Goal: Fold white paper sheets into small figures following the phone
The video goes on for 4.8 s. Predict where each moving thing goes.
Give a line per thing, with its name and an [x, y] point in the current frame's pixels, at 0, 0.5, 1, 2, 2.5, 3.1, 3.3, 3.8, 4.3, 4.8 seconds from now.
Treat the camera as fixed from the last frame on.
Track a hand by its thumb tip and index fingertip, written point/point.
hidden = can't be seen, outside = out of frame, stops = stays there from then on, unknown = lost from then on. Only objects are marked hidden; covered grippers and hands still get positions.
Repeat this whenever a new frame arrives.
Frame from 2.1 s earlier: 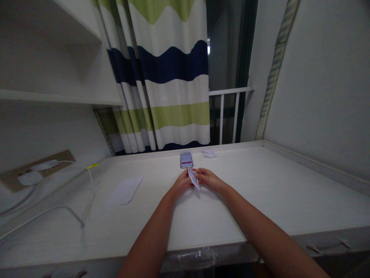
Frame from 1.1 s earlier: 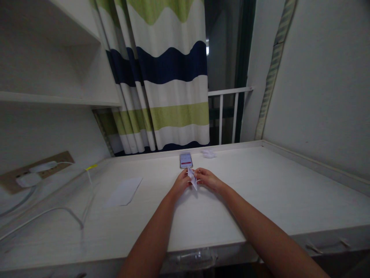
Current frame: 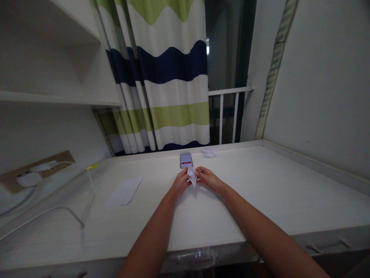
white folded paper boat: [193, 177] [195, 174] [194, 174] [196, 171] [212, 158] stops
left hand: [192, 177]/[194, 170] [191, 172]/[192, 169] [193, 175]/[194, 170] [190, 170]/[190, 172] [204, 157]/[205, 158] [208, 156]/[210, 157] [207, 156]/[208, 157] [206, 157]/[207, 159] [207, 157]/[205, 157] [206, 164]/[208, 163]
right hand: [195, 173]/[196, 173] [197, 170]/[198, 171] [196, 170]/[196, 172] [204, 166]/[205, 167] [220, 156]/[220, 157] stops

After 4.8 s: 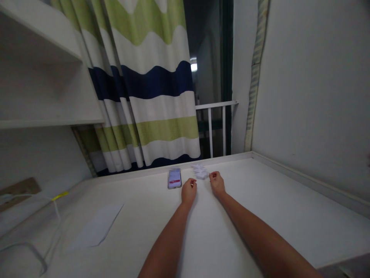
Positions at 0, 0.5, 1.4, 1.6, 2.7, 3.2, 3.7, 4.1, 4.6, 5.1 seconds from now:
white paper sheet: [97, 227] [97, 227] [97, 227] [86, 234] [98, 215] [135, 201] [172, 201] [170, 207] [170, 212] [170, 216]
right hand: [210, 173]/[211, 174] [188, 189]/[189, 191] [184, 197]/[184, 201] [183, 197]/[184, 202] [183, 198]/[184, 202] [181, 197]/[181, 199] [177, 201]/[180, 200] [178, 203]/[177, 200] [181, 202]/[177, 202] [174, 208]/[174, 202]

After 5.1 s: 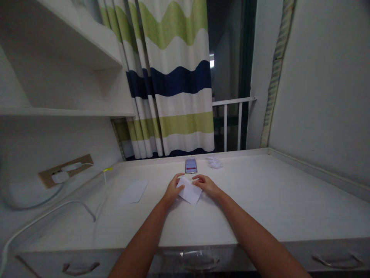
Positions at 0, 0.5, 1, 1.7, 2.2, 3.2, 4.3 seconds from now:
white paper sheet: [190, 191] [192, 180] [194, 179] [193, 179] [192, 179] [189, 176] [187, 175]
left hand: [186, 186]/[184, 174] [189, 181]/[188, 179] [192, 179]/[191, 181] [191, 180]/[190, 183] [190, 180]/[190, 181] [188, 178]/[187, 179] [185, 176]/[185, 179]

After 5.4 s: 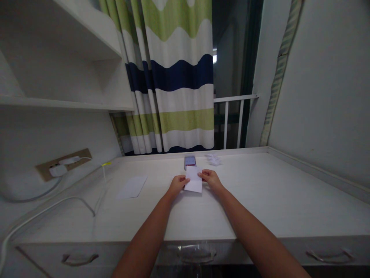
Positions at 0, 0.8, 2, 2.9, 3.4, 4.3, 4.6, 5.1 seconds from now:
white paper sheet: [194, 180] [194, 182] [195, 180] [192, 181] [192, 181] [191, 187] [192, 184] [192, 184]
right hand: [197, 174]/[199, 175] [199, 172]/[200, 173] [201, 169]/[200, 170] [197, 176]/[196, 174] [199, 177]/[195, 176] stops

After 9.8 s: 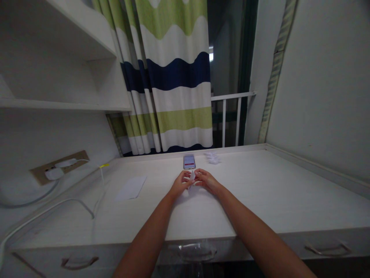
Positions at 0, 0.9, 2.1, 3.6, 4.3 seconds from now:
white paper sheet: [191, 179] [192, 182] [191, 183] [188, 183] [184, 185]
right hand: [195, 173]/[195, 175] [197, 178]/[195, 174] [194, 180]/[194, 180] [191, 177]/[190, 178] [191, 183]/[183, 178]

